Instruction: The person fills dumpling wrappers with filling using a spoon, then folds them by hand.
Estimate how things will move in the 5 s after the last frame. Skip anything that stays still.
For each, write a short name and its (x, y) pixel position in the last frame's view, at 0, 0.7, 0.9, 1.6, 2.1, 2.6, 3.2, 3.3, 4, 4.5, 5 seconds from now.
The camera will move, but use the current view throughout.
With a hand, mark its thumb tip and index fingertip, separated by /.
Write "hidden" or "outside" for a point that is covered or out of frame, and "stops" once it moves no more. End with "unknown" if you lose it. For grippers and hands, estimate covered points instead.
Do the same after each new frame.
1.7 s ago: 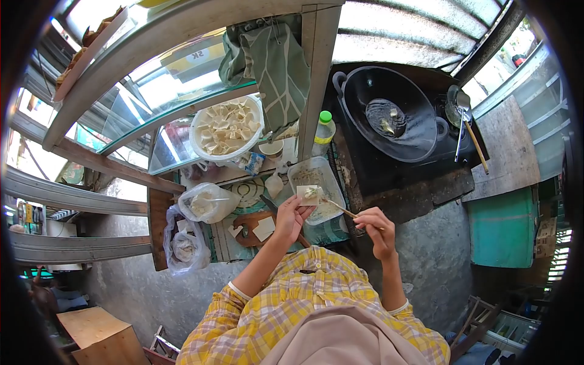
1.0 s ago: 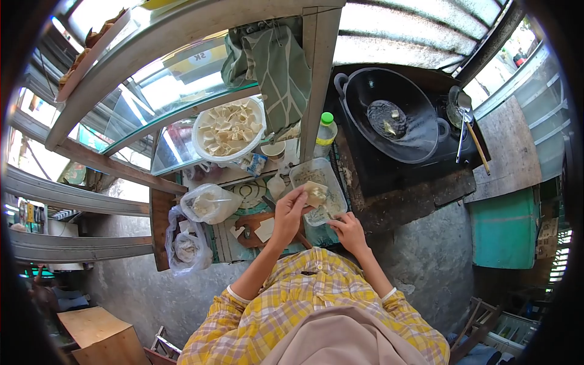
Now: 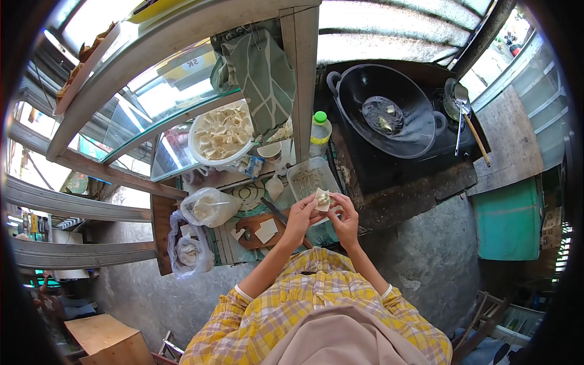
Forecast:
square dumpling wrapper: (322, 200) (316, 197) (315, 199) (317, 197) (324, 198) (328, 200) (329, 192) (329, 192) (332, 200) (329, 208) (351, 173)
left hand: (316, 201)/(323, 194) (307, 201)/(315, 194) (306, 202)/(314, 199) (307, 202)/(316, 195) (319, 207)/(327, 199) (322, 211)/(330, 201) (322, 201)/(327, 192) (321, 202)/(326, 193) (326, 207)/(327, 197) (323, 213)/(323, 206) (324, 201)/(322, 190)
right hand: (327, 210)/(330, 195) (338, 210)/(325, 198) (341, 206)/(323, 201) (330, 209)/(341, 181) (330, 209)/(350, 180) (335, 203)/(354, 180) (336, 201)/(366, 176) (336, 201)/(368, 176) (335, 203)/(365, 182) (332, 211)/(359, 194) (360, 174)/(381, 154)

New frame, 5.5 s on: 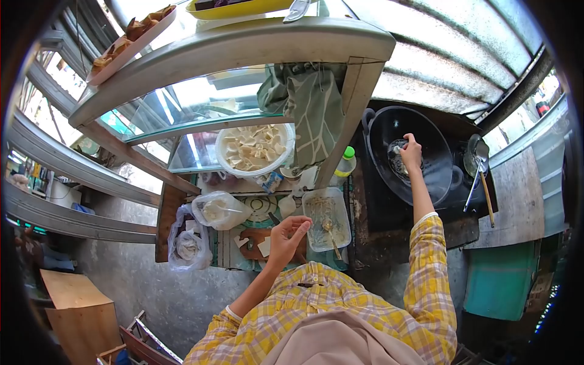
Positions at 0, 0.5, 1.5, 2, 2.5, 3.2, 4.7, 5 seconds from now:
long-handled spoon: (331, 236) (331, 236) (333, 231) (326, 243) (326, 243) (328, 241) (349, 231) (349, 231)
square dumpling wrapper: (265, 246) (265, 246) hidden hidden hidden hidden (315, 234) (324, 226)
left hand: (307, 224)/(309, 220) (278, 234)/(275, 228) (279, 242)/(275, 239) (302, 267)/(298, 265) (302, 269)/(296, 267) (300, 266)/(294, 265) (310, 231)/(313, 227) (316, 225)/(321, 217)
right hand: (402, 147)/(406, 136) (359, 235)/(362, 229) (338, 234)/(340, 233) (333, 241)/(333, 241) (334, 242)/(333, 241) (336, 242)/(336, 241) (385, 244)/(373, 241) (384, 244)/(376, 245)

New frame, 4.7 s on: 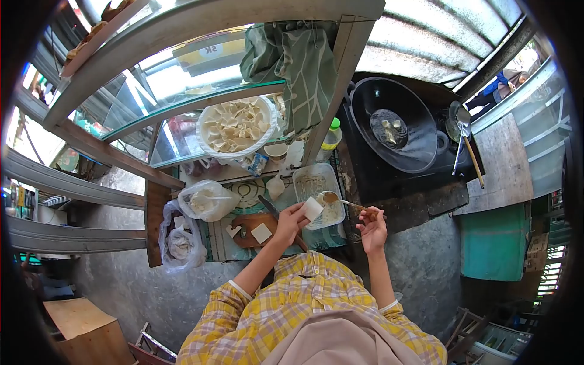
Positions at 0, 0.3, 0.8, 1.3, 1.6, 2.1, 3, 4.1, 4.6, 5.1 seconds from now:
long-handled spoon: (346, 202) (347, 201) (347, 199) (349, 200) (352, 203) (353, 206) (316, 212) hidden hidden hidden
square dumpling wrapper: (312, 209) (321, 198) (320, 195) (320, 196) (322, 198) (319, 205) (272, 207) (294, 209) (296, 208) (301, 200)
left hand: (304, 208)/(307, 203) (311, 200)/(315, 191) (309, 199)/(314, 189) (308, 199)/(315, 189) (312, 202)/(319, 191) (310, 208)/(318, 198) (266, 210)/(267, 199) (280, 207)/(290, 200) (283, 209)/(293, 202) (295, 217)/(290, 202)
right hand: (383, 211)/(371, 209) (382, 211)/(375, 213) (381, 210)/(374, 213) (384, 213)/(378, 217) (389, 214)/(381, 214) (390, 212)/(381, 209) (334, 228)/(323, 227) (304, 216)/(304, 193) (303, 217)/(309, 187) (306, 206)/(317, 184)

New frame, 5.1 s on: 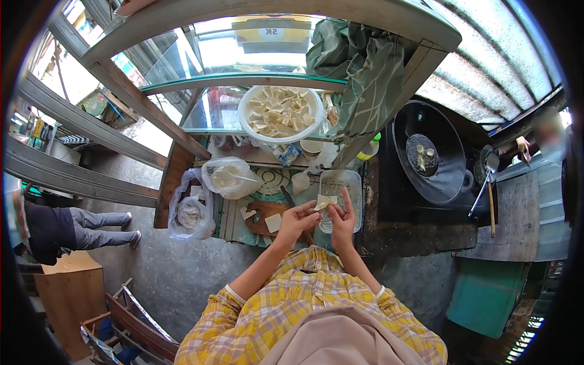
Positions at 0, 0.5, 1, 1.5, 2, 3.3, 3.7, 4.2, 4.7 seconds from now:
square dumpling wrapper: (326, 202) (320, 198) (324, 194) (324, 197) (325, 200) (354, 208) (436, 162) (430, 166) (430, 166)
left hand: (316, 216)/(315, 200) (311, 205)/(317, 201) (311, 201)/(314, 195) (315, 204)/(315, 196) (317, 206)/(317, 199) (345, 212)/(346, 203) (326, 202)/(328, 199) (306, 202)/(308, 199) (272, 225)/(267, 213)
right hand: (329, 209)/(344, 190) (325, 205)/(341, 185) (329, 201)/(344, 185) (327, 203)/(352, 182) (327, 206)/(360, 186) (361, 209)/(382, 189) (440, 162)/(448, 149) (442, 165)/(446, 155) (336, 247)/(349, 228)

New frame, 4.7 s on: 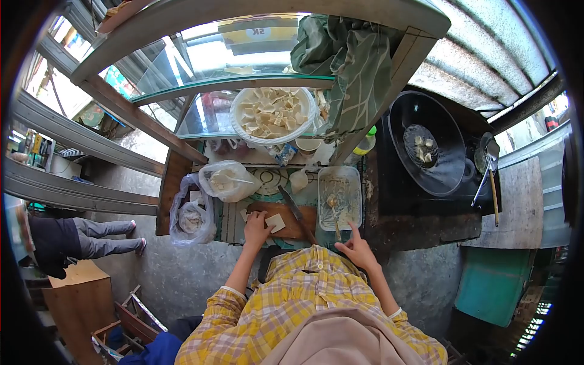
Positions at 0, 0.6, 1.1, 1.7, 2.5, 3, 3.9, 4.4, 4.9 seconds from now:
long-handled spoon: (336, 218) (344, 206) (346, 214) (349, 217) (350, 221) (347, 220) (341, 214) (349, 211) (362, 211)
square dumpling wrapper: (276, 223) (278, 224) (280, 225) (289, 239) hidden hidden hidden hidden (330, 208)
left hand: (273, 226)/(267, 214) (285, 231)/(281, 219) (285, 210)/(280, 212) (285, 236)/(284, 240) (324, 244)/(326, 226) (316, 244)/(321, 226) (315, 247)/(321, 225) (313, 241)/(314, 219) (319, 204)/(325, 200)
right hand: (337, 245)/(350, 225) (355, 206)/(352, 207) (358, 216)/(355, 214) (360, 218)/(357, 215) (355, 223)/(354, 224) (353, 217)/(353, 217) (351, 200)/(350, 207) (375, 202)/(366, 207) (394, 221)/(389, 222)

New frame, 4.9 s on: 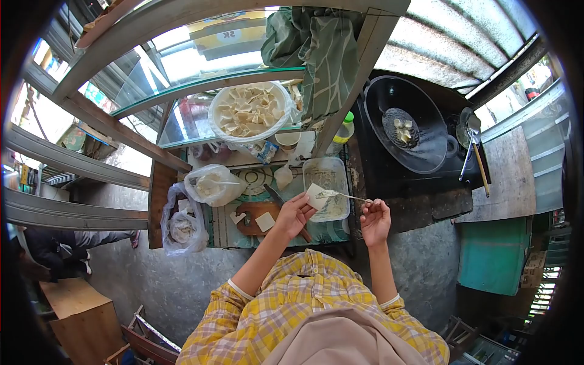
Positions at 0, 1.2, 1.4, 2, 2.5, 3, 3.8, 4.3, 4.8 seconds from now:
square dumpling wrapper: (317, 196) (327, 194) (327, 196) (295, 192) (320, 197) (327, 202) (321, 205) (318, 205) (321, 200)
left hand: (305, 195)/(311, 191) (314, 196)/(324, 189) (313, 197)/(323, 190) (282, 192)/(288, 185) (309, 197)/(314, 188) (317, 204)/(321, 198) (315, 206)/(316, 199) (309, 205)/(310, 198) (311, 200)/(312, 193)
right hand: (383, 202)/(377, 204) (386, 209)/(383, 214) (388, 210)/(384, 215) (380, 215)/(373, 215) (327, 214)/(327, 203) (332, 212)/(341, 192) (324, 217)/(345, 191) (321, 214)/(342, 187) (321, 209)/(344, 182)

